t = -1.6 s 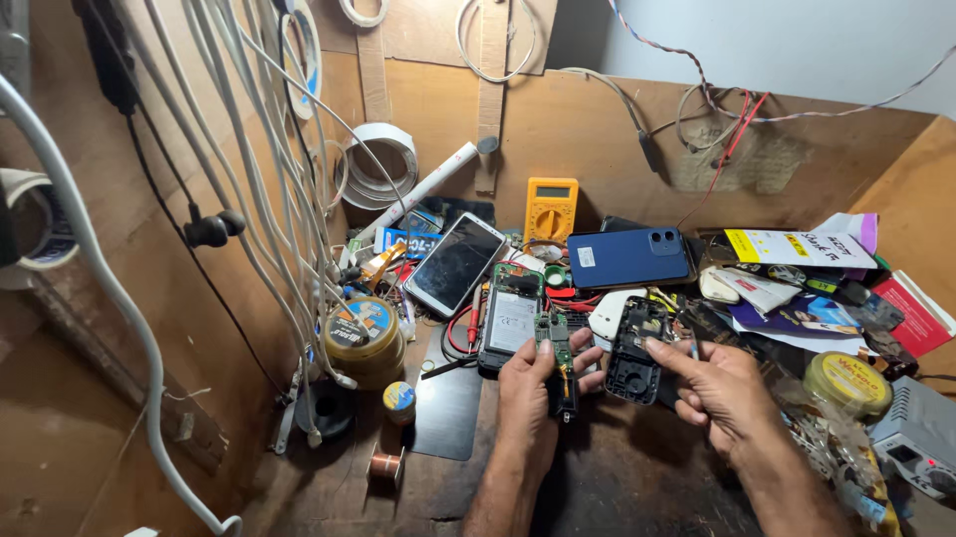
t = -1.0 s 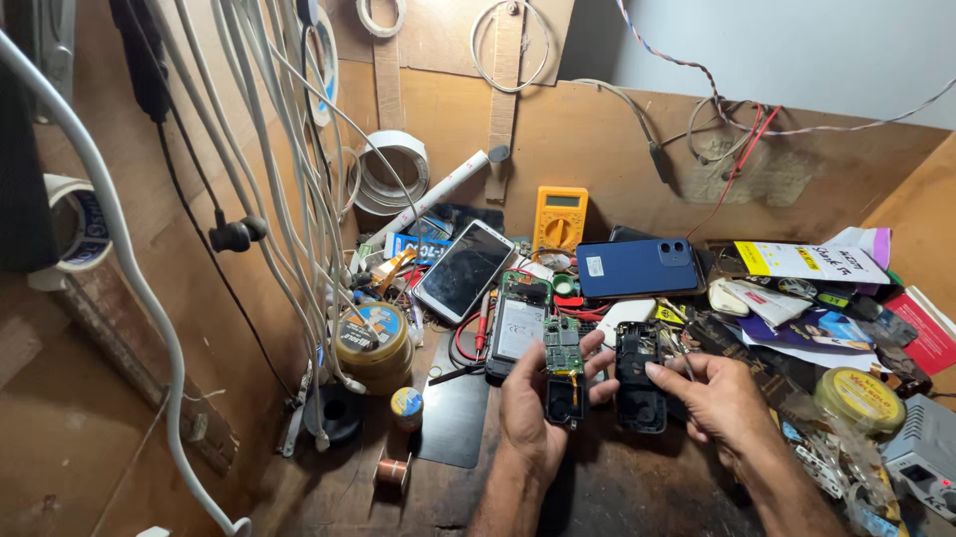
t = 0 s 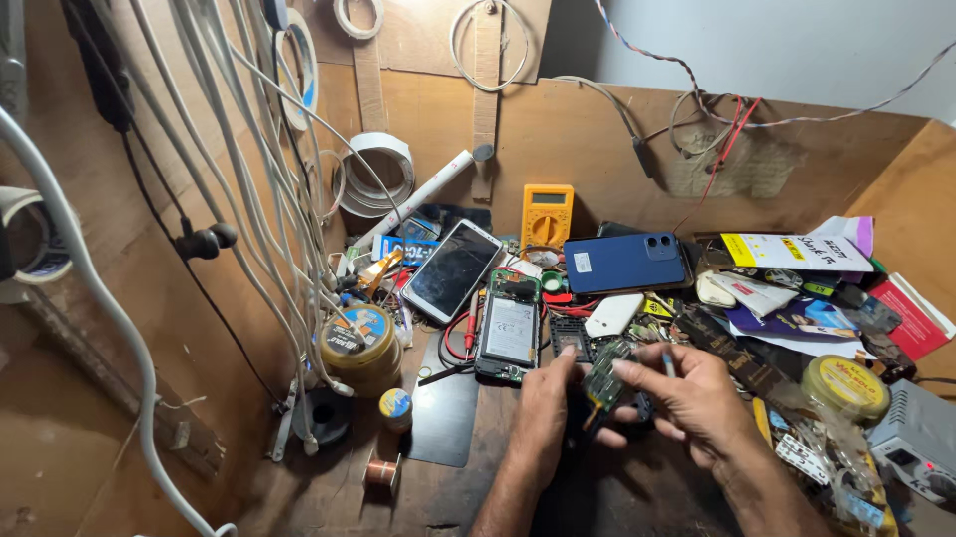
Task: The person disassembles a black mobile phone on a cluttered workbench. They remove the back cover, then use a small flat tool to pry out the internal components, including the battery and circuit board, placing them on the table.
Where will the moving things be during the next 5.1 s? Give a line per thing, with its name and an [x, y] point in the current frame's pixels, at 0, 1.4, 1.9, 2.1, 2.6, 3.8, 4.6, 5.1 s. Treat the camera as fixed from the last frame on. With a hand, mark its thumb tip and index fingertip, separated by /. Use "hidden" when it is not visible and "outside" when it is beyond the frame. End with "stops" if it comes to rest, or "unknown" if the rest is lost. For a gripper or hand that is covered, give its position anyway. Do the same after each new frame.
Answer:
green phone circuit board with attached screen: [603, 382] [624, 369] [625, 370] [625, 369] [622, 365] [616, 368] stops
small flat blue and white pry tool: [669, 364] [697, 362] [698, 363] [697, 362] [688, 365] [704, 371] stops
left hand: [566, 344]/[604, 372] [606, 384]/[607, 368] [608, 383]/[611, 368] [606, 385]/[609, 369] [604, 381]/[607, 365] [589, 360]/[602, 362] [593, 362]/[605, 367] [575, 349]/[609, 365]
right hand: [625, 366]/[633, 363] [659, 359]/[663, 359] [658, 360]/[659, 360] [658, 360]/[662, 360] [648, 363]/[642, 340] [663, 369]/[652, 367] [652, 371]/[652, 378] [657, 367]/[656, 375]

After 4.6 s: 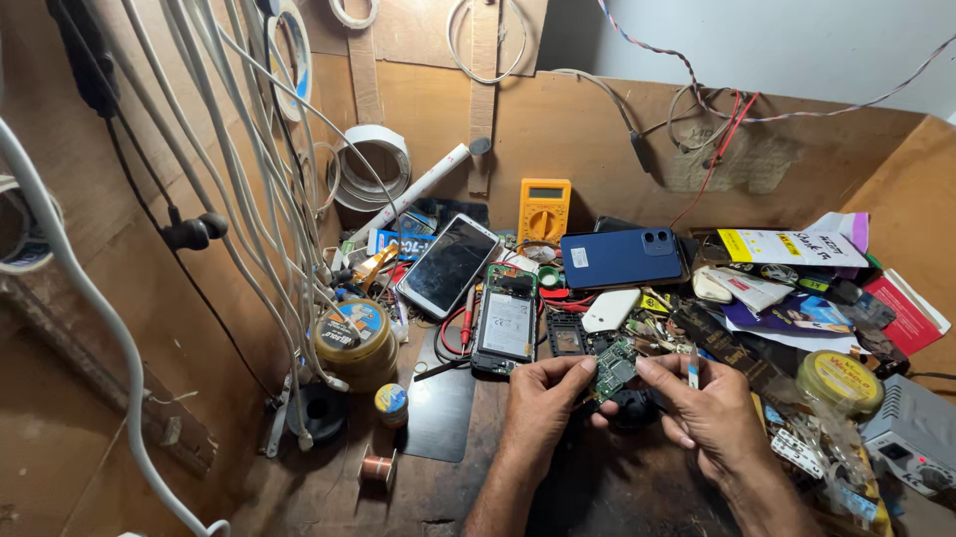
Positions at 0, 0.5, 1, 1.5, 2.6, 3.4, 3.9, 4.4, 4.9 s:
green phone circuit board with attached screen: [614, 370] [612, 371] [599, 344] [572, 342] [559, 362] [576, 425] [568, 432] [568, 414] [565, 411]
black phone back housing: [636, 403] [636, 403] [636, 403] [634, 374] [666, 348] stops
black phone front housing with keypad: [566, 334] [566, 334] [566, 334] [566, 334] [566, 334] [566, 334] [577, 351] [615, 376] [613, 388]
small flat blue and white pry tool: [693, 373] [697, 370] [694, 381] [668, 392] [667, 395] [643, 378] [647, 381] [651, 383] [653, 408]
left hand: [589, 359]/[602, 364] [571, 346]/[605, 362] [586, 357]/[586, 341] [584, 363]/[571, 356] [578, 363]/[555, 341] [587, 444]/[571, 405] [583, 449]/[569, 413] [578, 434]/[550, 373] [558, 440]/[529, 383]
right hand: [648, 368]/[648, 375] [653, 364]/[652, 372] [647, 367]/[653, 378] [623, 405]/[662, 370] [619, 390]/[630, 386] [615, 386]/[633, 379] [567, 379]/[604, 371] [609, 398]/[647, 375] [611, 420]/[636, 386]

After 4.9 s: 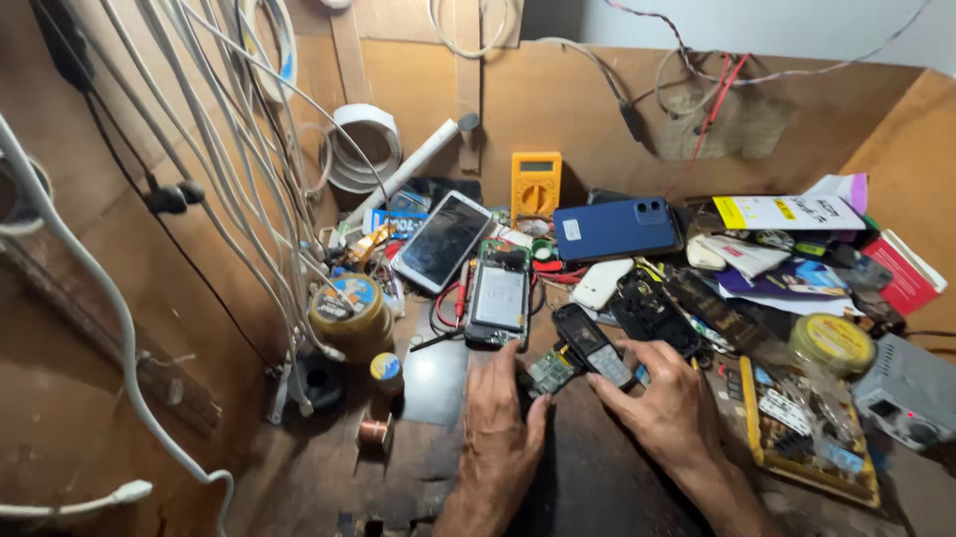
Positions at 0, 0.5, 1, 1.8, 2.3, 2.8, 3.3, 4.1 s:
left hand: [543, 400]/[511, 345] [538, 398]/[507, 340] [535, 411]/[502, 348] [603, 400]/[586, 332] [720, 433]/[762, 390] [739, 448]/[742, 401] [741, 458]/[754, 405] [858, 469]/[863, 370]
right hand: [595, 380]/[621, 348] [588, 385]/[616, 345] [589, 382]/[619, 347] [644, 351]/[685, 313] [888, 412]/[917, 406] [901, 421]/[934, 447] [908, 427]/[928, 445] [908, 418]/[935, 444]

